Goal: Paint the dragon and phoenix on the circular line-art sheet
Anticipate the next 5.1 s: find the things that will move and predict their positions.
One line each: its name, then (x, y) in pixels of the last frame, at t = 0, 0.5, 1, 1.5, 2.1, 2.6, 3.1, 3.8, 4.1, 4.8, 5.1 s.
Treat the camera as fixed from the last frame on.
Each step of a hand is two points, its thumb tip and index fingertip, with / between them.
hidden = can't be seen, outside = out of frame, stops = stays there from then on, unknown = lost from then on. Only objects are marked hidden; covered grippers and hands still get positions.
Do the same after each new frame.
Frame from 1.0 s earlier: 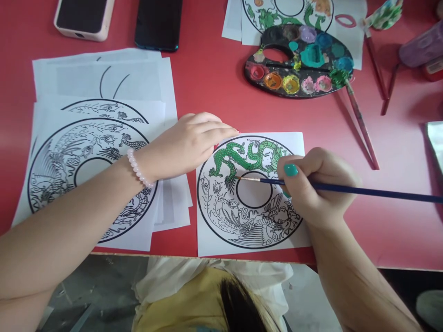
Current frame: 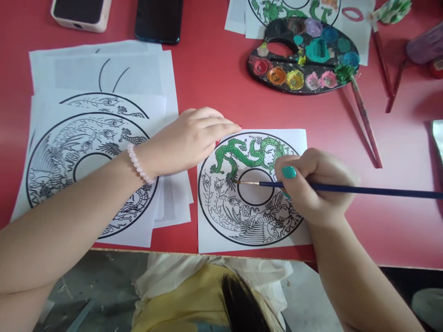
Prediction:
blue-handled paintbrush: (343, 189) (340, 191) (342, 196) (340, 198) (339, 199) (337, 200) (336, 201) (357, 207) (393, 216) (358, 209) (353, 210)
right hand: (282, 170)/(301, 189) (282, 171)/(301, 190) (287, 180)/(297, 190) (283, 180)/(294, 194) (283, 181)/(291, 196) (284, 181)/(292, 196) (281, 182)/(290, 198) (282, 184)/(291, 198) (280, 180)/(295, 195) (283, 182)/(303, 201) (286, 181)/(310, 201)

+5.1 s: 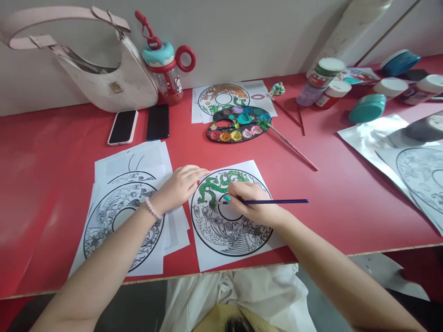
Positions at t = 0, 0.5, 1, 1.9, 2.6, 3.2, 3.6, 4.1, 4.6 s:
blue-handled paintbrush: (263, 202) (262, 200) (265, 204) (259, 203) (252, 202) (254, 201) (281, 182) (307, 124) (292, 131)
right hand: (228, 195)/(243, 203) (230, 191)/(244, 198) (230, 190)/(244, 199) (227, 192)/(239, 199) (223, 189)/(234, 197) (227, 187)/(237, 197) (251, 165)/(258, 179) (283, 117)/(289, 124) (274, 125)/(281, 130)

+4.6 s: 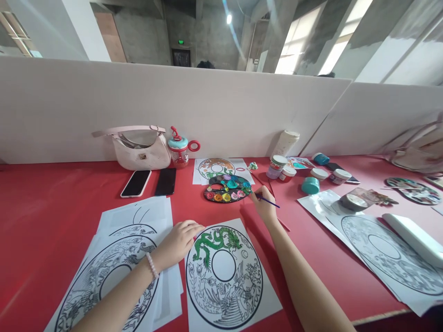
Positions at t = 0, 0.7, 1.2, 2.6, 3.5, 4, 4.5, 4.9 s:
blue-handled paintbrush: (264, 199) (246, 210) (242, 213) (241, 213) (240, 215) (240, 217) stops
right hand: (252, 193)/(257, 197) (232, 207)/(241, 216) (227, 211)/(236, 219) (226, 213)/(236, 220) (226, 214)/(236, 221) (224, 215)/(234, 223) stops

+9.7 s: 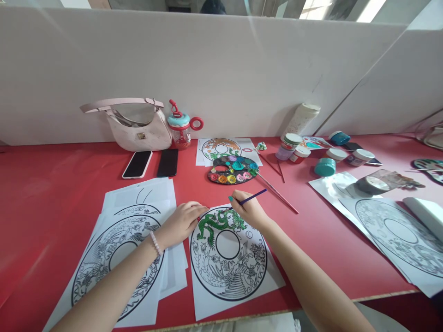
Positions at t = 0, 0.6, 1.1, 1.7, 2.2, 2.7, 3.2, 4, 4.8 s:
blue-handled paintbrush: (247, 199) (247, 200) (247, 199) (250, 199) (268, 194) (275, 191) (273, 194) (273, 180) (277, 186)
circular line-art sheet with partly painted green dragon: (228, 244) (228, 244) (228, 244) (228, 244) (220, 225) (215, 224) stops
left hand: (198, 217)/(212, 210) (198, 217)/(212, 210) (198, 217)/(211, 211) (198, 217)/(211, 211) (193, 211)/(203, 198) (198, 213)/(204, 200) (200, 211)/(208, 204) (191, 198)/(199, 195) (190, 197)/(198, 195)
right hand: (231, 197)/(241, 205) (231, 197)/(240, 204) (231, 197)/(240, 203) (234, 196)/(244, 204) (251, 187)/(254, 199) (260, 183)/(263, 190) (260, 185)/(259, 185) (267, 170)/(266, 178) (266, 175)/(266, 178)

